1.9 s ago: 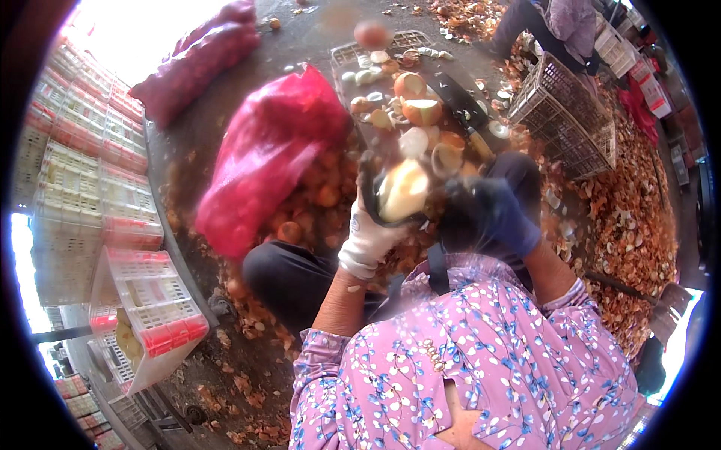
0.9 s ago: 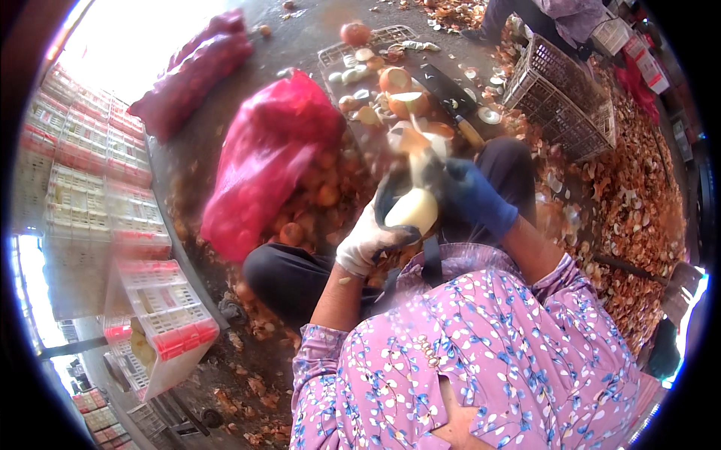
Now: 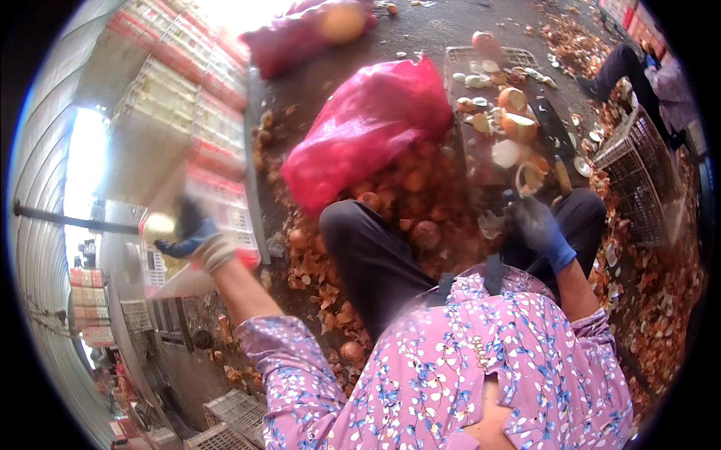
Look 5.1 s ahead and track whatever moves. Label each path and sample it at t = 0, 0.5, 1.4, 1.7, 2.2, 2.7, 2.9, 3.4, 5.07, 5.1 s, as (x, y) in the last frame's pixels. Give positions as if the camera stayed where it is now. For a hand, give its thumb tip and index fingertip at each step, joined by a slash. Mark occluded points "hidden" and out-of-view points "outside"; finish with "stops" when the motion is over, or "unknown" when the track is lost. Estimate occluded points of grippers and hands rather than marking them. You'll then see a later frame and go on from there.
large trimmed onion: (519, 127) (519, 127) (465, 172) (473, 195) (477, 198) (479, 198) (480, 202) (481, 201) (482, 195) (481, 195)
left hand: (155, 236)/(168, 203) (456, 131)/(449, 118) (454, 187)/(436, 165) (474, 211)/(467, 189) (471, 217)/(466, 196) (473, 217)/(469, 196) (472, 221)/(467, 196) (476, 218)/(470, 198) (481, 211)/(478, 193) (480, 210)/(477, 191)
right hand: (514, 207)/(506, 197) (540, 167)/(528, 168) (493, 200)/(488, 203) (496, 210)/(494, 203) (508, 222)/(507, 215) (512, 226)/(511, 219) (509, 225)/(510, 218) (513, 229)/(514, 223) (509, 216)/(513, 218) (509, 221)/(515, 221)

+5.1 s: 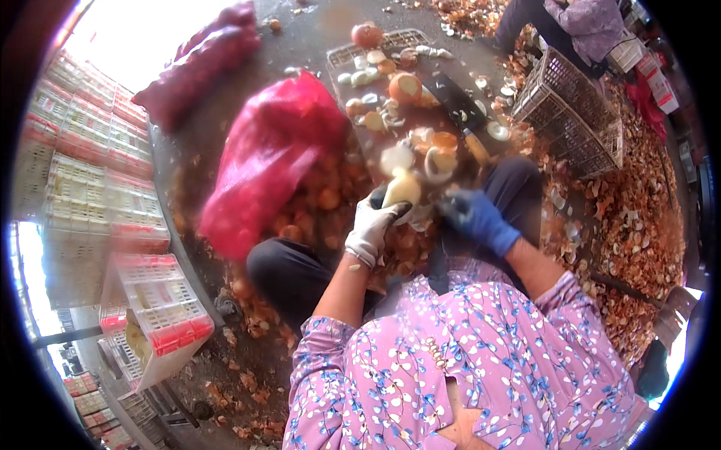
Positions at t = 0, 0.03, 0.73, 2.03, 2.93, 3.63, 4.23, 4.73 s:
large trimmed onion: (401, 192) (400, 192) (411, 210) (381, 204) (412, 225) (384, 206) (371, 200) (383, 201)
small paring knife: hidden hidden (431, 151) (410, 208) (436, 165) (422, 182) (409, 198) hidden
left hand: (407, 206)/(400, 187) (406, 205)/(398, 186) (413, 223)/(411, 195) (374, 200)/(375, 184) (412, 233)/(399, 181) (351, 212)/(383, 182) (367, 216)/(358, 174) (368, 217)/(366, 169)
right hand: (437, 203)/(442, 202) (438, 208)/(445, 205) (430, 184)/(431, 192) (433, 225)/(424, 199) (419, 207)/(418, 195) (447, 169)/(442, 156) (431, 220)/(426, 204) (429, 198)/(422, 190)

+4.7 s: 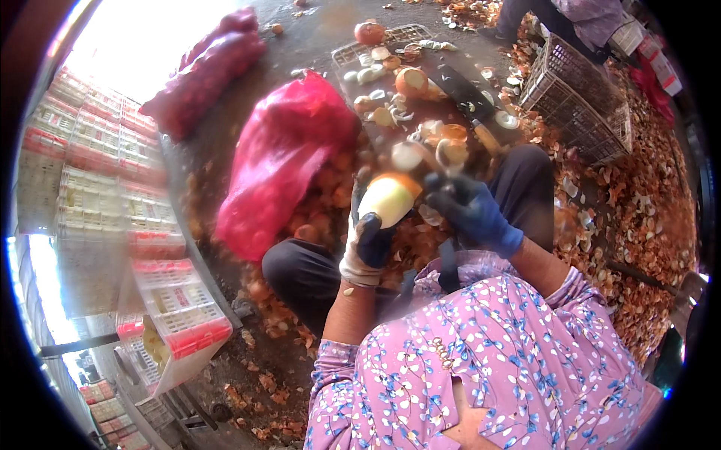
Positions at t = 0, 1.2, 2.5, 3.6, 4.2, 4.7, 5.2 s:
large trimmed onion: (389, 199) (388, 218) (399, 222) (399, 228) (376, 231) (345, 217) (161, 286)
small paring knife: hidden hidden hidden (427, 209) (390, 157) (401, 161) hidden
left hand: (373, 216)/(371, 169) (406, 247)/(352, 166) (417, 251)/(364, 169) (418, 259)/(351, 176) (338, 236)/(360, 180) (298, 220)/(353, 184) (152, 321)/(152, 267)
right hand: (435, 194)/(428, 186) (454, 200)/(442, 184) (477, 190)/(467, 195) (441, 211)/(434, 176) (410, 200)/(409, 208) (420, 188)/(417, 185) (428, 206)/(427, 210)

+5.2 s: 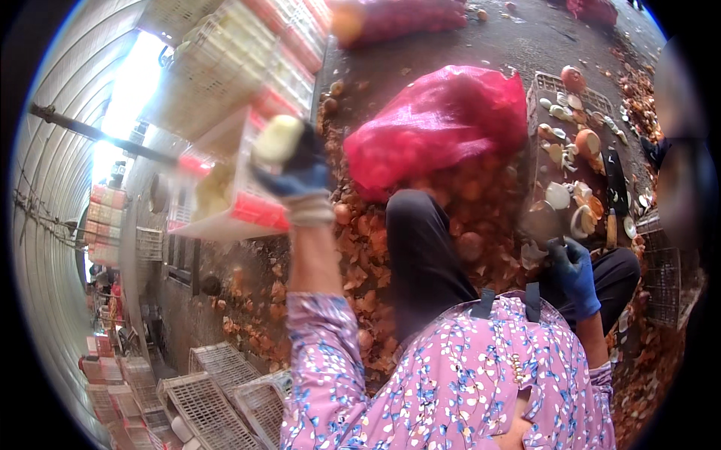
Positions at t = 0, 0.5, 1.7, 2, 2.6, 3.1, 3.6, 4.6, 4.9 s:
orange-skinned trimmed onion: (588, 143) (588, 143) (575, 158) (555, 162) (533, 205) (537, 205) (532, 209) (541, 204) (537, 200)
small paring knife: hidden hidden (592, 170) (567, 194) hidden hidden (553, 223) hidden hidden
left hand: (242, 164)/(282, 119) (513, 209)/(517, 161) (580, 152)/(561, 136) (547, 172)/(534, 144) (532, 219)/(518, 195) (538, 218)/(523, 194) (532, 225)/(521, 195) (540, 218)/(523, 190) (543, 210)/(523, 180)
right hand: (551, 244)/(546, 247) (548, 236)/(547, 244) (586, 192)/(577, 196) (568, 208)/(562, 207) (554, 227)/(557, 232) (565, 231)/(556, 230) (556, 242)/(550, 249) (562, 224)/(557, 233) (559, 230)/(550, 236)

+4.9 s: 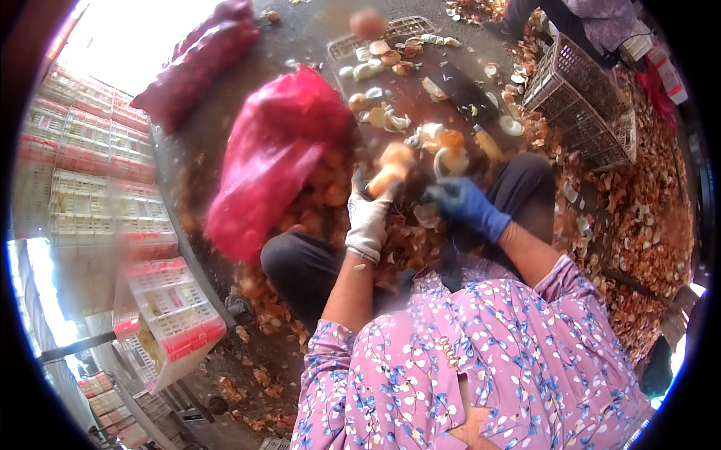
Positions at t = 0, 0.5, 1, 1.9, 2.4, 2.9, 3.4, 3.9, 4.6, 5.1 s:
orange-skinned trimmed onion: (386, 180) (396, 192) (409, 201) (403, 195) (409, 201) (400, 211) (270, 224) hidden hidden hidden
small paring knife: hidden (422, 132) (432, 127) (416, 138) (426, 146) (413, 194) (403, 228) (430, 169) (460, 97) (387, 186)
white onion end slice: (397, 161) (397, 161) (397, 161) (397, 161) (397, 161) (397, 161) (397, 161) (397, 161) (397, 161) (361, 195)
left hand: (400, 182)/(368, 162) (390, 198)/(367, 159) (396, 201)/(388, 163) (393, 211)/(367, 156) (401, 206)/(368, 164) (384, 233)/(368, 156) (243, 242)/(265, 209) (133, 293)/(140, 280) (377, 248)/(371, 241) (377, 263)/(363, 246)
right hand: (428, 190)/(426, 197) (416, 169)/(414, 176) (432, 174)/(421, 167) (423, 165)/(417, 175) (426, 176)/(421, 179) (476, 140)/(449, 130) (423, 238)/(428, 221) (426, 188)/(425, 183) (469, 122)/(468, 95) (421, 195)/(397, 179)

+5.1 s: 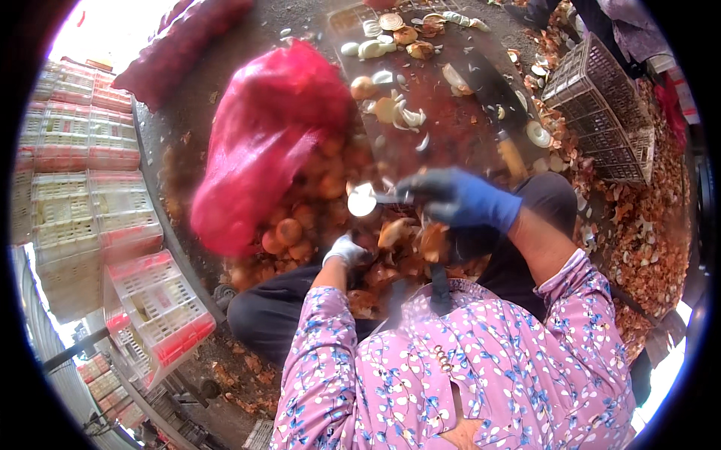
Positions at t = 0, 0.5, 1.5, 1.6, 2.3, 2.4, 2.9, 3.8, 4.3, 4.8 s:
brown whole onion: (363, 250) (343, 196) (386, 163) (388, 162) (398, 153) (400, 152) (401, 149) (391, 140) (400, 151) (394, 154)
small paring knife: (394, 199) (456, 102) stops
black cleaver with wooden handle: (496, 99) (492, 87) (429, 174) (431, 175) (384, 164) (386, 161) (370, 139) (420, 163) (435, 145) (422, 193)
left hand: (371, 253)/(357, 233) (331, 189)/(328, 175) (403, 184)/(358, 145) (402, 183)/(358, 145) (410, 174)/(406, 147) (405, 175)/(401, 151) (400, 174)/(382, 151) (402, 166)/(375, 129) (419, 174)/(376, 133) (401, 173)/(389, 142)
right hand: (429, 202)/(403, 182) (481, 115)/(485, 95) (443, 194)/(436, 171) (443, 192)/(435, 170) (442, 206)/(434, 172) (443, 205)/(435, 175) (416, 179)/(417, 170) (468, 190)/(465, 173) (459, 186)/(459, 182) (476, 224)/(467, 193)

